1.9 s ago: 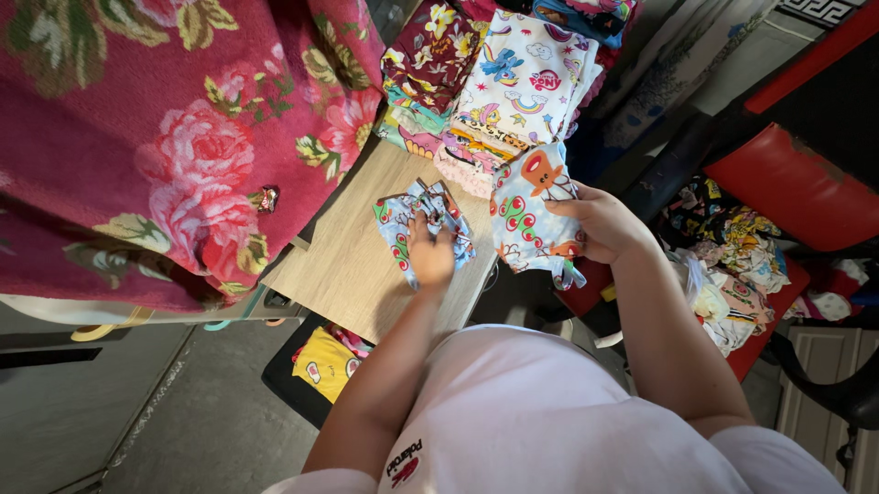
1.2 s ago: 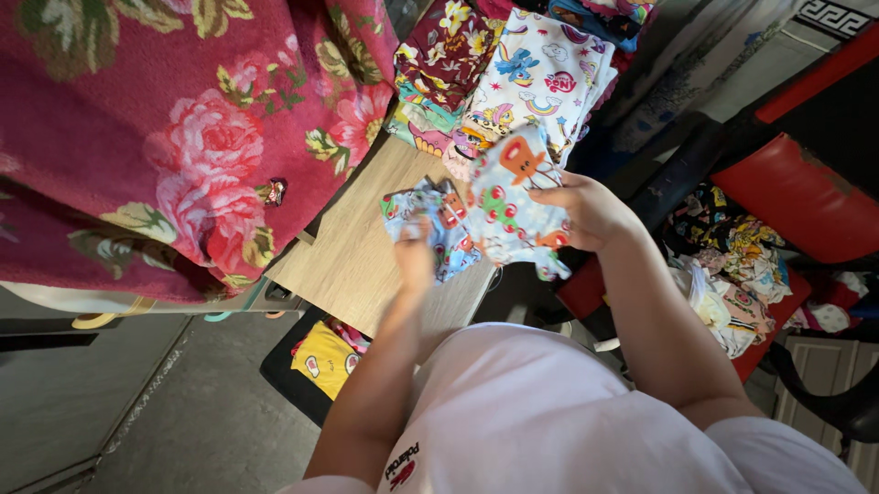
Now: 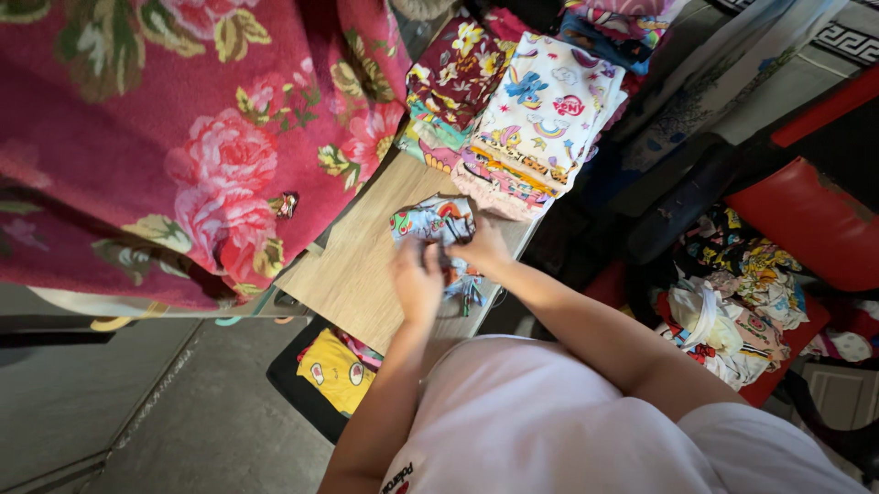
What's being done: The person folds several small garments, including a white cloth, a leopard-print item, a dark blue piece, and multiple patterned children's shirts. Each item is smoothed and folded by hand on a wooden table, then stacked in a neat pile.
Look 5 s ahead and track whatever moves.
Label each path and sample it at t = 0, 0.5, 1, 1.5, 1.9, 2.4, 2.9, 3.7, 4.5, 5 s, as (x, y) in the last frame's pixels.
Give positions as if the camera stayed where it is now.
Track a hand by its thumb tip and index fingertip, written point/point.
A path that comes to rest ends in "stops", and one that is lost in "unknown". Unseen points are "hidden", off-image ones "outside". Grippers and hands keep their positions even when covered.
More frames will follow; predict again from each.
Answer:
light blue cartoon-print garment: (442, 231) (467, 220) (551, 94) (537, 83) (558, 107) stops
mint green printed tank top: (698, 310) (698, 310) (698, 310) (698, 310) (698, 310) (698, 310) (698, 310) hidden (772, 294) (754, 296)
cream cloth: hidden hidden hidden hidden hidden hidden (705, 330) (770, 307) (782, 301) (789, 297)
red Spider-Man garment: hidden hidden hidden hidden hidden hidden (714, 348) (687, 325) (752, 325) (757, 335)
left hand: (439, 251)/(412, 240) (437, 181)/(435, 157) (530, 103)/(503, 78) (575, 130)/(565, 55) (582, 154)/(569, 66) (699, 305)/(695, 268) (677, 351)/(666, 334) (686, 311)/(668, 313) (674, 316)/(662, 317) (726, 267)/(731, 274)
right hand: (448, 249)/(470, 226) (498, 216)/(486, 187) (589, 91)/(587, 81) (568, 92)/(590, 54) (580, 118)/(602, 83) (715, 283)/(712, 281) (704, 322)/(707, 317) (781, 310)/(773, 305) (780, 323)/(781, 316) (812, 331)/(794, 302)

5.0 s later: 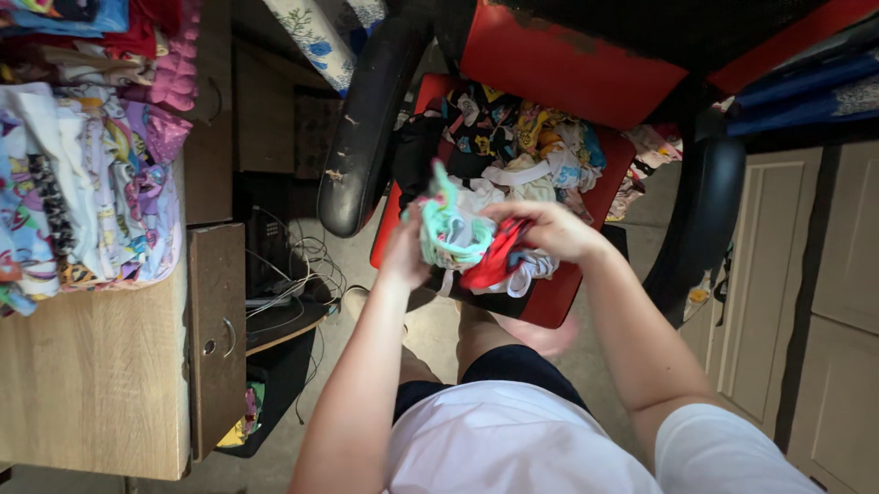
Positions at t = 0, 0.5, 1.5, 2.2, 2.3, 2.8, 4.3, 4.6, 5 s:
mint green printed tank top: (450, 231) (399, 229) outside outside outside outside outside (9, 452) outside
red Spider-Man garment: (497, 255) (535, 222) stops
left hand: (417, 205)/(441, 200) (380, 256)/(402, 251) outside outside outside outside outside (78, 468)/(80, 461) (65, 400)/(50, 402)
right hand: (527, 240)/(491, 219) (424, 224)/(412, 197) outside outside outside (116, 470)/(100, 477) (42, 360)/(7, 355) (153, 367)/(154, 351) (91, 375)/(101, 354)

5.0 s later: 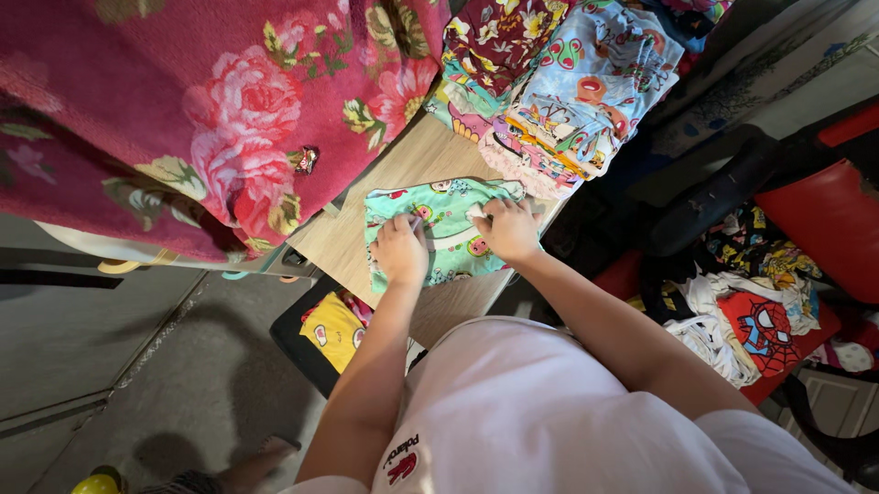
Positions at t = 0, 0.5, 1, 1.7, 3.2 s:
mint green printed tank top: (442, 231) (449, 230) (465, 229) (424, 215) (438, 203)
bunch of folded clothes with maroon floral top: (501, 38) (501, 38) (501, 38) (513, 14) outside
left hand: (422, 225)/(409, 219) (447, 217)/(416, 182) (475, 228)/(469, 205) (410, 188)/(396, 162) (398, 52)/(418, 37)
right hand: (473, 223)/(488, 214) (489, 213)/(509, 185) (526, 233)/(519, 214) (453, 88)/(468, 40) outside

